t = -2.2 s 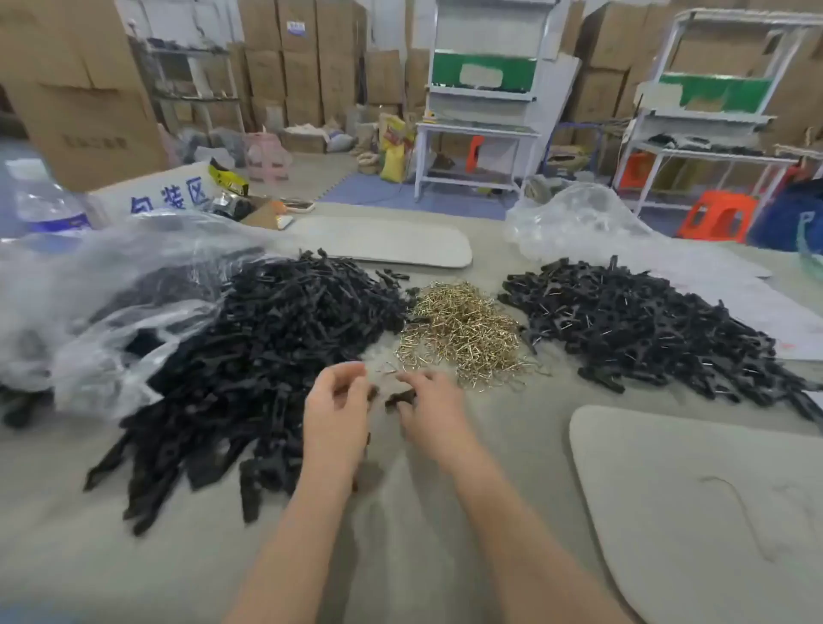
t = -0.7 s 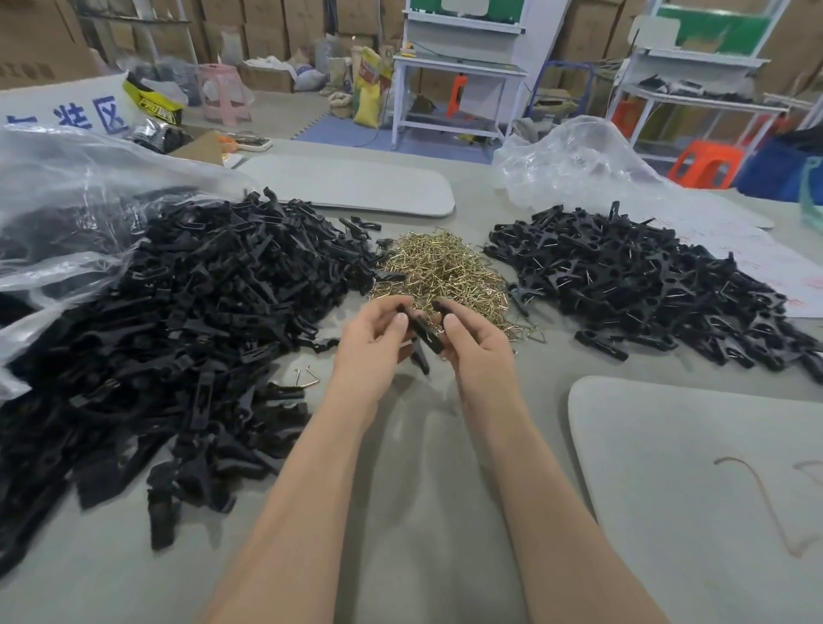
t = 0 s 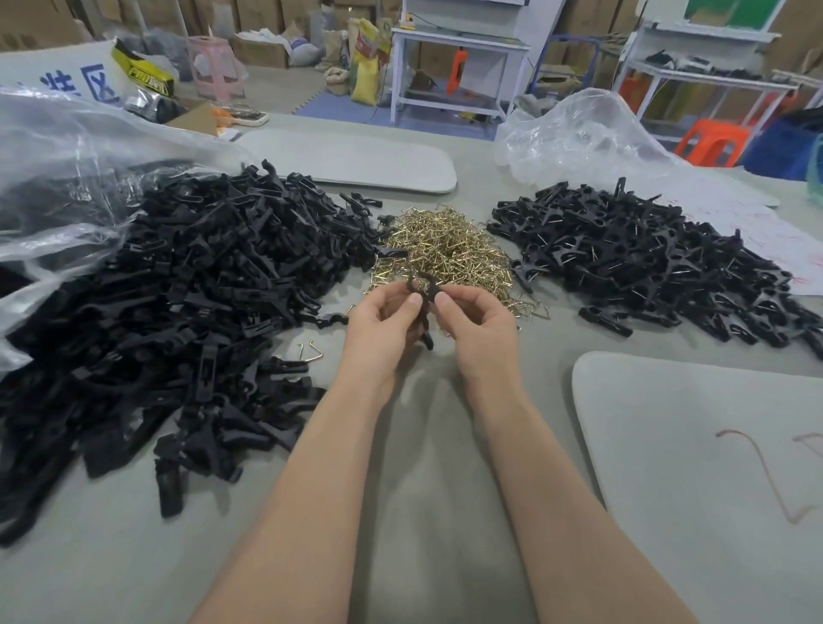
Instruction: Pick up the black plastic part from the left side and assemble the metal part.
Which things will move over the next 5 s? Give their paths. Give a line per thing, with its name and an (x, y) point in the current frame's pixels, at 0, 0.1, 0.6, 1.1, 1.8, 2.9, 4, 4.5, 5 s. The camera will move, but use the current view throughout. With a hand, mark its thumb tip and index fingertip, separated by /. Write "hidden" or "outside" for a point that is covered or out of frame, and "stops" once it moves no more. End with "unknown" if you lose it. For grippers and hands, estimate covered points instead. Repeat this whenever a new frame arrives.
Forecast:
black plastic clip half: (417, 291) (418, 292) (427, 296) (410, 292) (385, 267) (422, 277) (441, 314) (446, 317) (448, 318)
black plastic clip half: (431, 293) (431, 295) (436, 300) (417, 289) (389, 264) (424, 274) (445, 304) stops
brass wire spring: hidden hidden hidden hidden (438, 285) (471, 298) (458, 307) stops
left hand: (417, 297)/(420, 283) (418, 299)/(422, 284) (424, 297)/(428, 275) (405, 289)/(402, 288) (374, 277)/(374, 273) (427, 297)/(418, 293) (437, 323)/(438, 309) (442, 328)/(443, 317) (440, 330)/(440, 316)
right hand: (437, 298)/(438, 289) (436, 300)/(435, 290) (445, 303)/(438, 292) (484, 298)/(490, 276) (435, 282)/(433, 277) (480, 293)/(461, 289) (459, 288)/(461, 297) (459, 298)/(467, 312) (459, 292)/(463, 309)

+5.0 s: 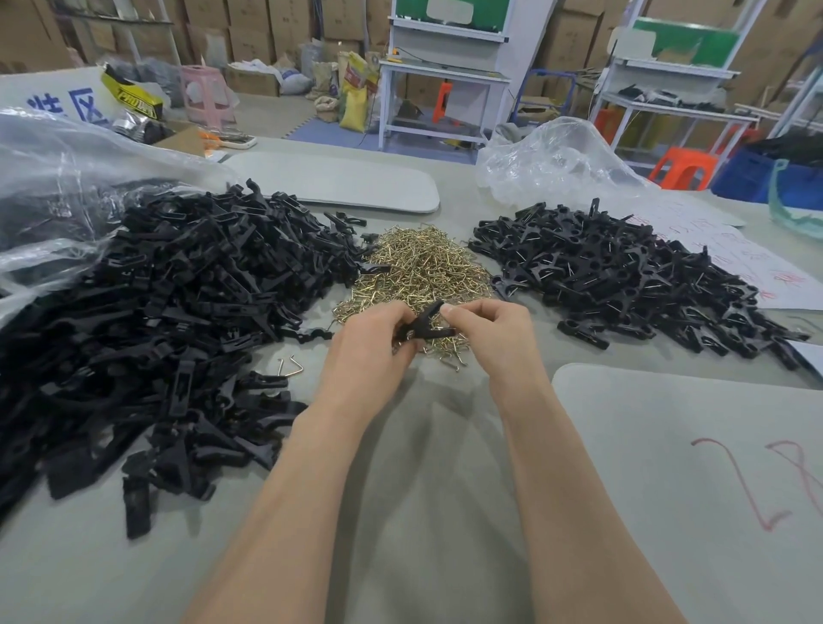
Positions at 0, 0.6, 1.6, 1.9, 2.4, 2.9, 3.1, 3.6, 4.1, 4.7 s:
black plastic clip half: (427, 329) (446, 326) (497, 282) hidden hidden hidden hidden hidden hidden hidden
black plastic clip half: (427, 318) (443, 315) (500, 279) hidden hidden hidden hidden hidden hidden hidden
brass wire spring: (438, 323) (452, 320) (501, 283) hidden hidden hidden hidden hidden hidden hidden
black plastic clip half: (389, 349) (389, 349) (389, 349) (389, 349) (400, 286) (398, 307) (400, 303) (401, 309) (420, 314) (357, 286)
black plastic clip half: hidden hidden hidden hidden (371, 287) (392, 299) (386, 301) (390, 305) (412, 308) (354, 290)
left hand: (420, 341)/(420, 327) (444, 341)/(443, 324) (410, 319)/(400, 281) (315, 343)/(322, 317) (366, 290)/(369, 276) (394, 310)/(391, 292) (391, 307)/(384, 290) (394, 310)/(387, 290) (412, 302)/(415, 286) (355, 289)/(363, 291)
right hand: (438, 303)/(442, 319) (447, 301)/(412, 331) (484, 276)/(499, 264) (397, 322)/(408, 309) (400, 303)/(394, 294) (408, 303)/(406, 281) (411, 298)/(407, 279) (414, 307)/(402, 292) (422, 302)/(408, 301) (422, 318)/(428, 326)

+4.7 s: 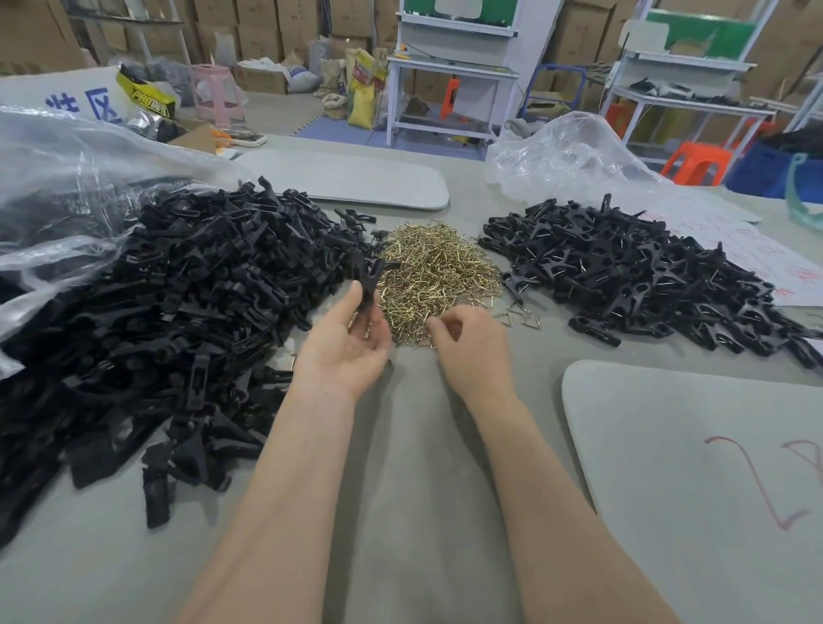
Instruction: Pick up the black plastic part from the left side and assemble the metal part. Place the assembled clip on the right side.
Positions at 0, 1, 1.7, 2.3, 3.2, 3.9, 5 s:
black plastic clip half: (370, 280) (426, 304) (440, 309) (449, 309) hidden hidden hidden
black plastic clip half: (365, 286) (430, 313) (442, 320) (453, 322) hidden hidden hidden
brass wire spring: (431, 322) (462, 295) (451, 312) (461, 314) hidden hidden hidden
black plastic clip half: hidden hidden hidden hidden hidden (366, 305) (381, 292)
black plastic clip half: hidden hidden hidden hidden hidden (398, 307) (424, 302)
left hand: (366, 284)/(374, 286) (430, 321)/(421, 311) (435, 332)/(432, 314) (452, 332)/(450, 312) (328, 327)/(315, 299) (388, 296)/(393, 296) (395, 298)/(388, 269)
right hand: (432, 314)/(437, 321) (469, 279)/(469, 281) (447, 295)/(445, 314) (452, 296)/(415, 330) (485, 291)/(547, 239) (406, 315)/(402, 296) (435, 301)/(425, 290)

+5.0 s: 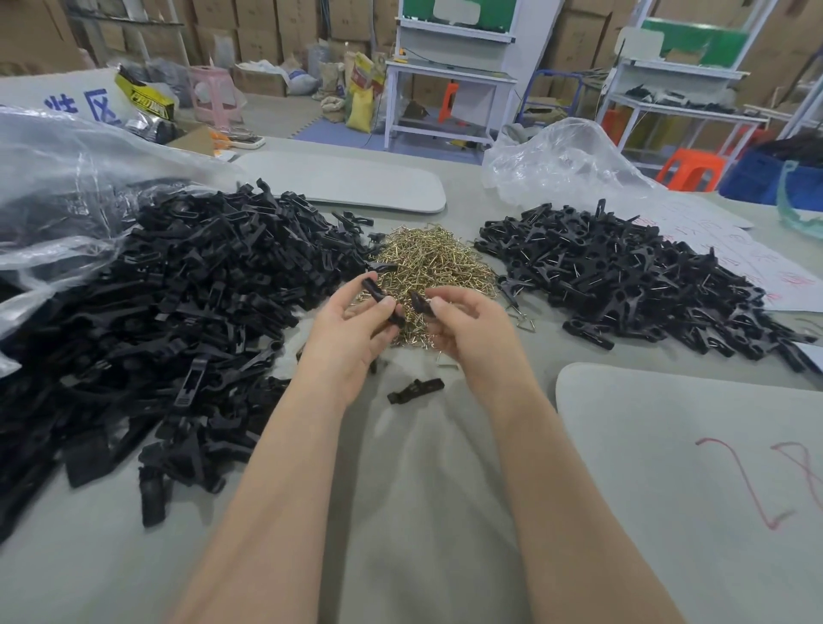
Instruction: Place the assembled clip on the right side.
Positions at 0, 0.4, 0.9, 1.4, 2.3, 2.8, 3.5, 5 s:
black plastic clip half: (378, 295) (396, 301) (400, 301) (401, 300) (404, 298) (403, 296) (404, 297) (407, 308)
left hand: (391, 300)/(384, 272) (397, 308)/(394, 273) (400, 308)/(402, 291) (401, 306)/(402, 292) (407, 302)/(407, 294) (410, 305)/(409, 295) (411, 307)/(413, 295) (395, 299)/(407, 288)
right hand: (431, 304)/(421, 293) (413, 309)/(417, 308) (425, 309)/(414, 298) stops

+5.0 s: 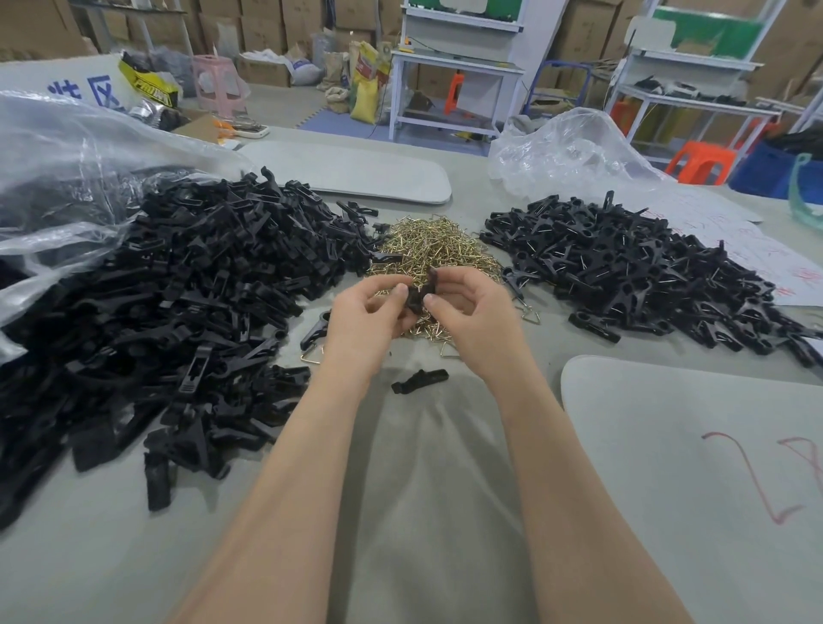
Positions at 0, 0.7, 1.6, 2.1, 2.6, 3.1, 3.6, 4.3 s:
black plastic clip half: (411, 297) (415, 289) (415, 283) (415, 284) (412, 285) (416, 283) (371, 285) (418, 276)
black plastic clip half: (430, 286) (436, 279) (429, 282) (432, 280) (428, 280) (428, 279) (398, 352) (398, 352)
black plastic clip half: (419, 381) (419, 381) (419, 381) (419, 381) (419, 381) (419, 381) (419, 379) (429, 275)
left hand: (399, 288)/(412, 277) (422, 293)/(423, 285) (425, 287)/(439, 296) (424, 289)/(440, 301) (417, 285)/(420, 285) (417, 286)/(424, 286) (364, 264)/(371, 267) (420, 290)/(425, 275)
right hand: (425, 298)/(425, 271) (442, 285)/(436, 268) (438, 285)/(429, 275) (441, 283)/(436, 274) (435, 288)/(432, 279) (431, 289)/(431, 281) (409, 386)/(411, 364) (432, 285)/(428, 268)

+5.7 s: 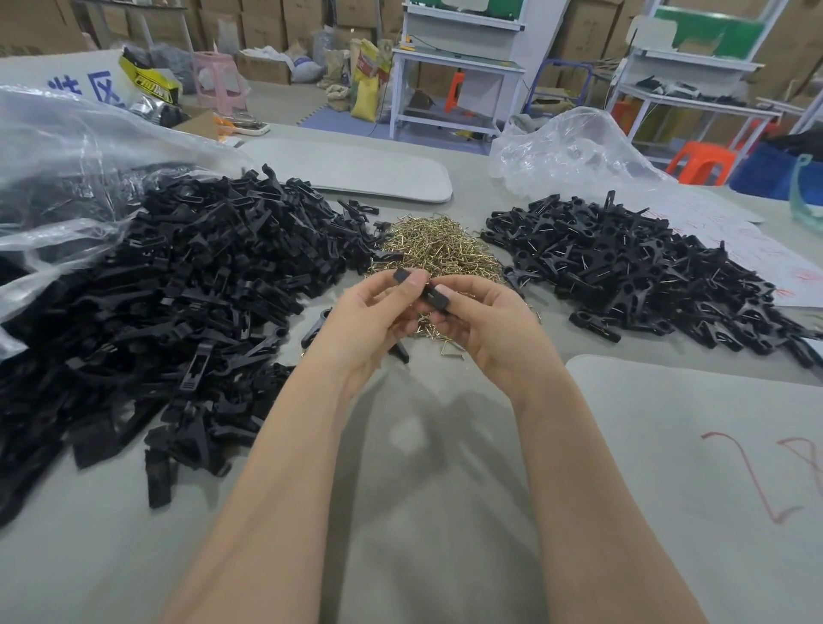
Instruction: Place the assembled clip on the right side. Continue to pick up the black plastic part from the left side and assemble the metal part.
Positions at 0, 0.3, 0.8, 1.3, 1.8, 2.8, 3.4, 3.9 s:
black plastic clip half: (417, 287) (386, 267) (382, 259) (415, 268) (436, 305) (468, 310) (459, 317) hidden
black plastic clip half: (430, 293) (394, 262) (385, 254) (419, 261) (437, 290) (465, 296) (462, 304) hidden
brass wire spring: (451, 354) (447, 351) (439, 347) (464, 288) (464, 285) (477, 302) (470, 310) hidden
left hand: (426, 276)/(431, 276) (375, 264)/(382, 273) (384, 277)/(384, 277) (414, 286)/(414, 281) (429, 309)/(424, 293) (461, 321)/(459, 301) (463, 328)/(468, 296) (362, 296)/(344, 269)
right hand: (431, 290)/(426, 283) (435, 343)/(454, 336) (442, 350)/(451, 345) (470, 276)/(466, 274) (463, 271)/(468, 274) (480, 273)/(423, 310) (464, 291)/(419, 310) (504, 270)/(593, 249)

